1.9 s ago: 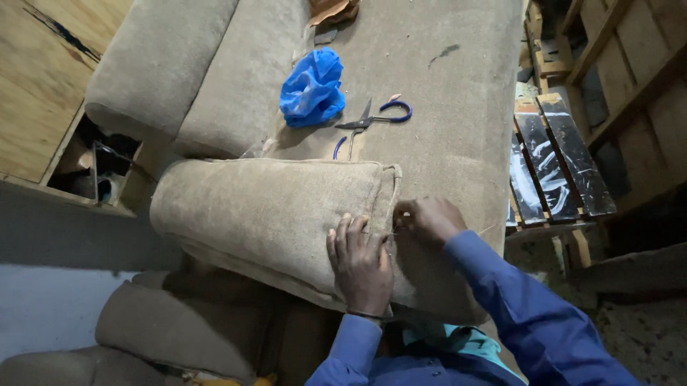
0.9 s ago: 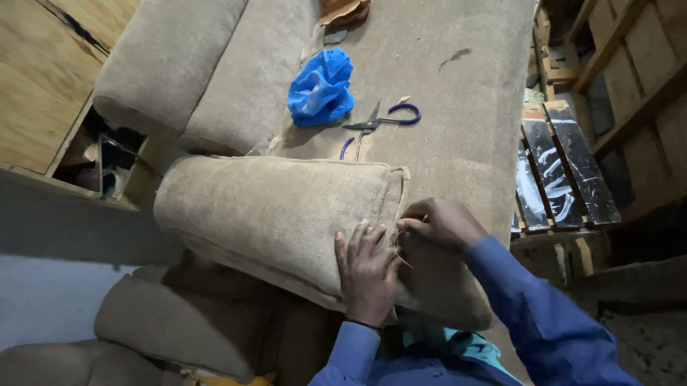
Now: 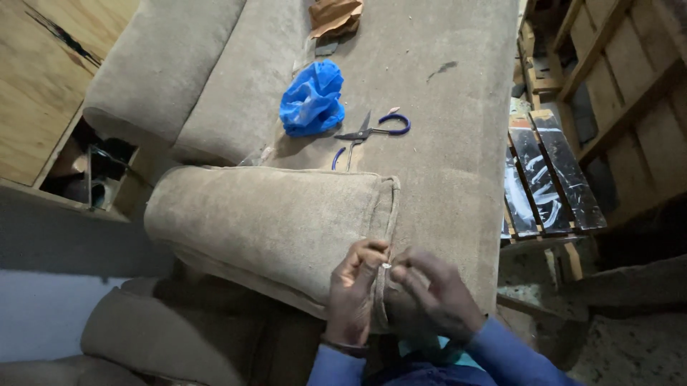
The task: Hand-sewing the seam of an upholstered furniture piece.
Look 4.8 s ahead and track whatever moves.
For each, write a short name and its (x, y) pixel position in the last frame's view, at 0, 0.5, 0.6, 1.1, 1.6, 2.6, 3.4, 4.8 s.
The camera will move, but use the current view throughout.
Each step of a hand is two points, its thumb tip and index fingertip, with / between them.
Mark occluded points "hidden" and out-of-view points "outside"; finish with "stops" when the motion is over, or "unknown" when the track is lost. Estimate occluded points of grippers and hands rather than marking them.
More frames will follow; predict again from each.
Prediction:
curved sewing needle with thread: (386, 265) (538, 155) (555, 150) (415, 222) (401, 229) (399, 239) (401, 235) (402, 234)
left hand: (379, 254)/(385, 267) (416, 289)/(389, 313) (398, 280)/(390, 313) (402, 305)/(389, 317) (417, 309)/(406, 319) (389, 270)/(376, 251) (383, 273)/(376, 255) (378, 268)/(386, 260)
right hand: (395, 273)/(391, 268) (547, 148)/(542, 152) (566, 148)/(562, 152) (418, 225)/(417, 228) (404, 228)/(410, 228) (402, 235)/(415, 231) (406, 234)/(419, 228) (413, 233)/(413, 229)

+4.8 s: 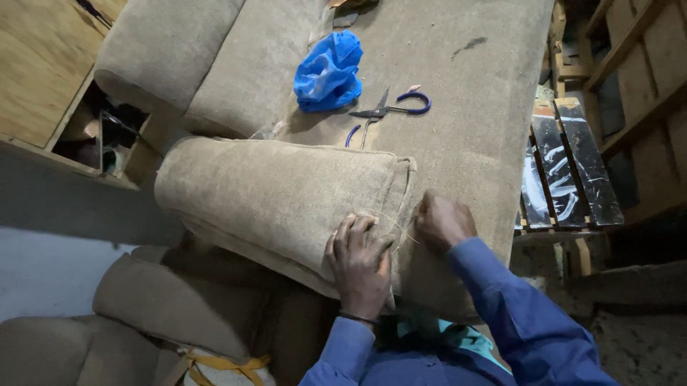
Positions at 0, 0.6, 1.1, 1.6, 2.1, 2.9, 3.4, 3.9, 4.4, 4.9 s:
curved sewing needle with thread: (412, 218) (407, 224) (413, 222) (412, 215) (434, 212) (487, 206) (527, 208) (422, 270) (437, 257) (461, 252)
left hand: (387, 249)/(396, 242) (394, 254)/(395, 245) (433, 279)/(420, 290) (401, 259)/(402, 247) (395, 264)/(388, 270) (468, 284)/(449, 291) (414, 252)/(399, 278) (412, 249)/(408, 272) (430, 251)/(424, 275) (450, 244)/(430, 260)
right hand: (424, 216)/(424, 213) (414, 223)/(418, 215) (431, 221)/(428, 216) (414, 212)/(421, 211) (398, 271)/(386, 248) (495, 206)/(488, 213) (552, 201)/(544, 187) (428, 276)/(419, 272) (436, 267)/(432, 265) (466, 244)/(458, 246)

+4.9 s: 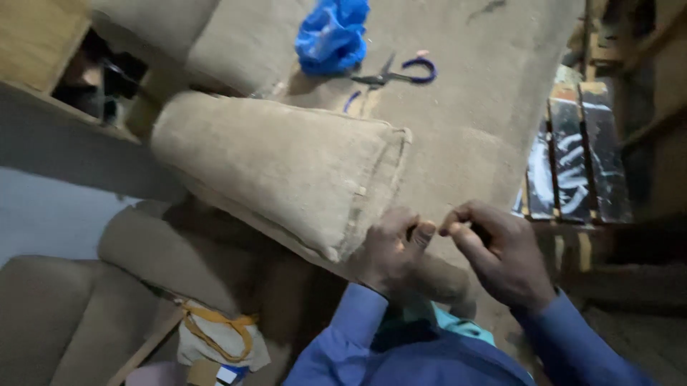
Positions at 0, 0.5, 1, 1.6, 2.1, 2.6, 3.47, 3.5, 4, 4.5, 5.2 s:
curved sewing needle with thread: (443, 229) (475, 191) (392, 212) (393, 267) (364, 264) stops
left hand: (435, 221)/(415, 236) (431, 222)/(405, 243) (411, 221)/(404, 234) (384, 220)/(379, 201) (379, 212)/(379, 201) (378, 213)/(380, 204) (381, 208)/(378, 202) (381, 208)/(378, 202) (382, 207)/(379, 203) (381, 206)/(377, 202) (382, 219)/(381, 206)
right hand: (451, 222)/(443, 224) (468, 206)/(463, 210) (419, 234)/(405, 214) (420, 285)/(404, 280) (453, 204)/(443, 191) (420, 208)/(428, 205) (414, 207)/(424, 204) (413, 208)/(424, 203) (416, 199)/(421, 202) (406, 204)/(421, 202) (412, 200)/(415, 200)

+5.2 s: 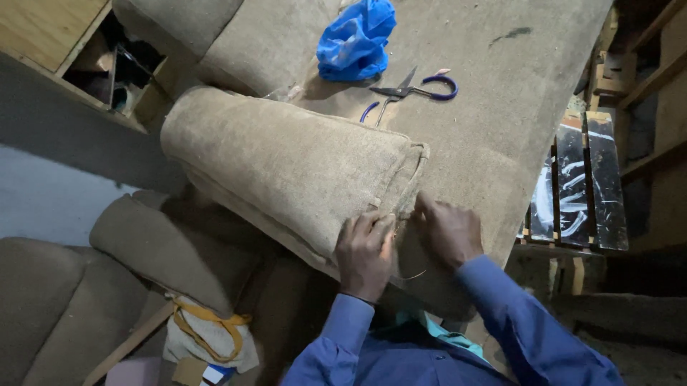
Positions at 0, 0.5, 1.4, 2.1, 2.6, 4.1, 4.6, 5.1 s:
curved sewing needle with thread: (411, 277) (411, 277) (411, 277) (411, 277) (411, 277) hidden hidden (404, 231)
left hand: (392, 231)/(392, 218) (390, 229)/(392, 216) (391, 229)/(392, 215) (385, 242)/(393, 225) (378, 243)/(389, 236) (398, 240)/(400, 232) (394, 249)/(390, 249) (392, 252)/(387, 258)
right hand: (421, 214)/(424, 214) (411, 211)/(422, 209) (413, 205)/(420, 206) (424, 213)/(423, 206) (395, 299)/(399, 256) (425, 254)/(429, 238) (416, 258)/(411, 230) (393, 270)/(386, 244)

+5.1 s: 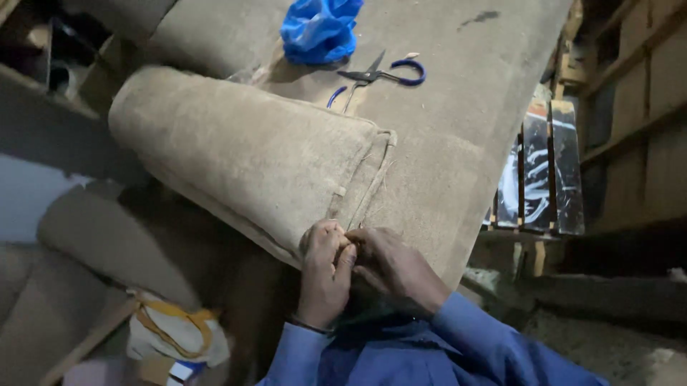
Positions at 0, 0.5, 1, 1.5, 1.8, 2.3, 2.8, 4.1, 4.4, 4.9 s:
curved sewing needle with thread: (350, 238) (320, 255) (321, 282) (329, 296) (358, 294) (453, 230) (366, 290) (444, 227) (436, 232) (444, 225)
left hand: (352, 248)/(347, 254) (323, 253)/(338, 260) (333, 250)/(349, 257) (337, 250)/(350, 257) (338, 250)/(359, 256) (414, 284)/(395, 297) (387, 249)/(374, 272) (381, 244)/(368, 266) (377, 246)/(367, 268) (352, 237)/(345, 223)
right hand: (353, 267)/(347, 240) (350, 275)/(344, 258) (363, 266)/(359, 263) (374, 264)/(372, 261) (398, 256)/(397, 268) (479, 211)/(475, 214) (401, 264)/(391, 249) (465, 205)/(461, 205) (458, 209)/(452, 212) (458, 208)/(449, 201)

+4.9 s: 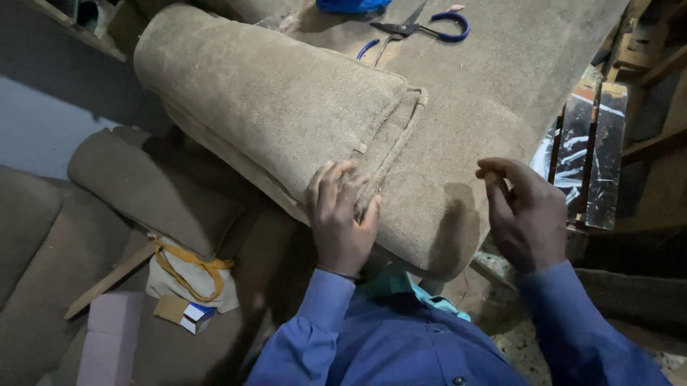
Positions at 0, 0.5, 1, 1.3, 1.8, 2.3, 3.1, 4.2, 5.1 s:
curved sewing needle with thread: (480, 170) (426, 178) (401, 167) (398, 166) (393, 169) (398, 174) stops
left hand: (373, 196)/(367, 180) (366, 185)/(361, 181) (364, 188)/(358, 185) (364, 188)/(358, 184) (364, 188)/(357, 184) (362, 188)/(357, 185) (363, 189)/(358, 185) (369, 188)/(357, 185) (366, 209)/(374, 191)
right hand: (490, 175)/(480, 166) (432, 172)/(430, 168) (402, 166)/(408, 165) (399, 168)/(407, 166) (395, 170)/(410, 164) (400, 170)/(416, 168) (411, 171)/(422, 169) (413, 169)/(418, 165) (413, 178)/(416, 170)

